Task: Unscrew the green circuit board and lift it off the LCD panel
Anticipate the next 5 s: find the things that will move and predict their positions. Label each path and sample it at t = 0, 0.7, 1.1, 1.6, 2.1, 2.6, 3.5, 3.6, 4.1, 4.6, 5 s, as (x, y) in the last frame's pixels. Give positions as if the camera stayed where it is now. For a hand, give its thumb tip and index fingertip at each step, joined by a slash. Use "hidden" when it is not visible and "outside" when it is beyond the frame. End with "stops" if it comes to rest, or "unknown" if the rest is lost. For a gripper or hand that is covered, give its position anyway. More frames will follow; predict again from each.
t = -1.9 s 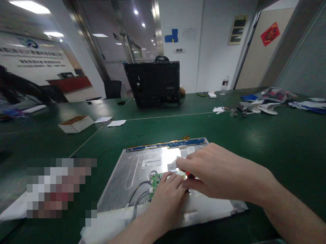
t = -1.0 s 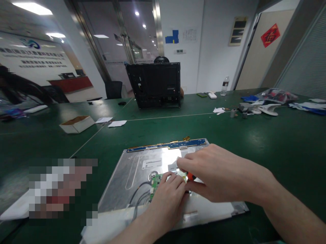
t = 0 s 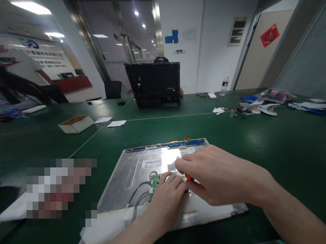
right hand: (189, 182)/(189, 180) (186, 178)/(187, 177) (192, 184)/(187, 181) (190, 183)/(188, 179) (188, 180)/(188, 178) (186, 180)/(187, 177) (186, 178)/(187, 177) (186, 179)/(189, 179) (187, 177)/(190, 178) (185, 177)/(188, 177) (191, 179)/(189, 178)

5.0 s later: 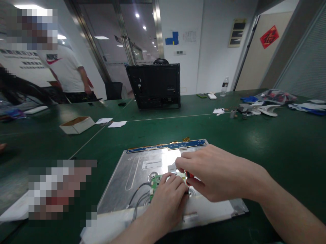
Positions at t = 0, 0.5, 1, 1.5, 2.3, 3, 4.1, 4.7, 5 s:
right hand: (191, 179)/(189, 178) (193, 182)/(189, 180) (192, 183)/(190, 180) (187, 179)/(188, 177) (192, 184)/(191, 182) (191, 183)/(189, 181) (190, 184)/(190, 182) (192, 186)/(187, 183) (183, 179)/(189, 179)

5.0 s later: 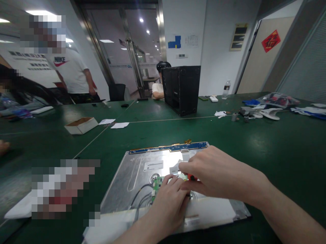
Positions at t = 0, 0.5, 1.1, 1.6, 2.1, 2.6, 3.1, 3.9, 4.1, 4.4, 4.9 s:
left hand: (186, 195)/(193, 193) (187, 195)/(193, 194) (186, 195)/(192, 195) (187, 196)/(192, 195) (189, 199)/(193, 192) (189, 200)/(190, 197) (189, 200)/(190, 198) (190, 199)/(193, 195) (189, 199)/(193, 194) (189, 198)/(190, 197) (189, 198)/(189, 199)
right hand: (187, 180)/(192, 180) (187, 180)/(190, 180) (185, 180)/(189, 178) (188, 181)/(187, 179) (191, 186)/(184, 182) (188, 173)/(183, 167) (194, 175)/(184, 166) (188, 176)/(188, 172) (187, 175)/(184, 166) (194, 174)/(187, 166) (194, 172)/(186, 164)

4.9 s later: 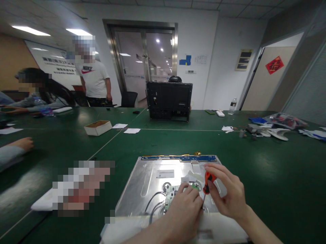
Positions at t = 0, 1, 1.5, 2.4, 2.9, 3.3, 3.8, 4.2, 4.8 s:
orange and black screwdriver: (208, 183) (215, 187) (210, 186) stops
right hand: (211, 182)/(205, 172) (213, 186)/(215, 174) (213, 186)/(207, 172) (210, 184)/(212, 174) (212, 184)/(208, 173) (212, 183)/(207, 172) (211, 184)/(209, 173) (209, 183)/(213, 172) (209, 185)/(211, 175)

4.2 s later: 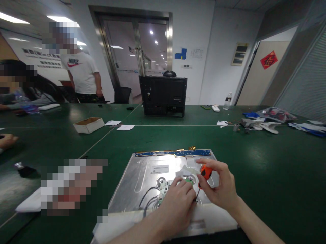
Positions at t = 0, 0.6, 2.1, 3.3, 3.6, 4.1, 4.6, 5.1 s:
right hand: (201, 177)/(204, 166) (201, 178)/(203, 168) (201, 178)/(195, 167) (199, 179)/(196, 168) (203, 177)/(196, 164) (202, 179)/(201, 168) (201, 178)/(204, 169) (205, 176)/(200, 166)

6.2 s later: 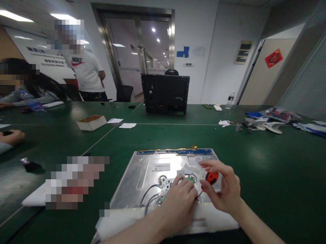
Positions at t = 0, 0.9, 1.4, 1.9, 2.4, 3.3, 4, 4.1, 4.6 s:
orange and black screwdriver: (210, 180) (202, 177) (201, 178) (201, 178) (211, 177) (213, 173) (214, 173) (219, 173) (241, 170)
silver LCD panel with green circuit board: (176, 190) (176, 190) (176, 190) (176, 190) (176, 190) (176, 190) (197, 183) (204, 183) (223, 178)
left hand: (195, 200)/(199, 199) (195, 200)/(199, 199) (195, 199)/(200, 197) (196, 201)/(199, 197) (195, 200)/(199, 199) (131, 190)/(133, 176) (153, 197)/(151, 177) (161, 197)/(157, 177) (189, 192)/(177, 172)
right hand: (204, 181)/(207, 170) (202, 178)/(201, 168) (205, 182)/(201, 168) (200, 181)/(199, 171) (208, 180)/(213, 167) (212, 173)/(209, 174) (209, 170)/(213, 176) (214, 171)/(216, 176) (239, 170)/(236, 171)

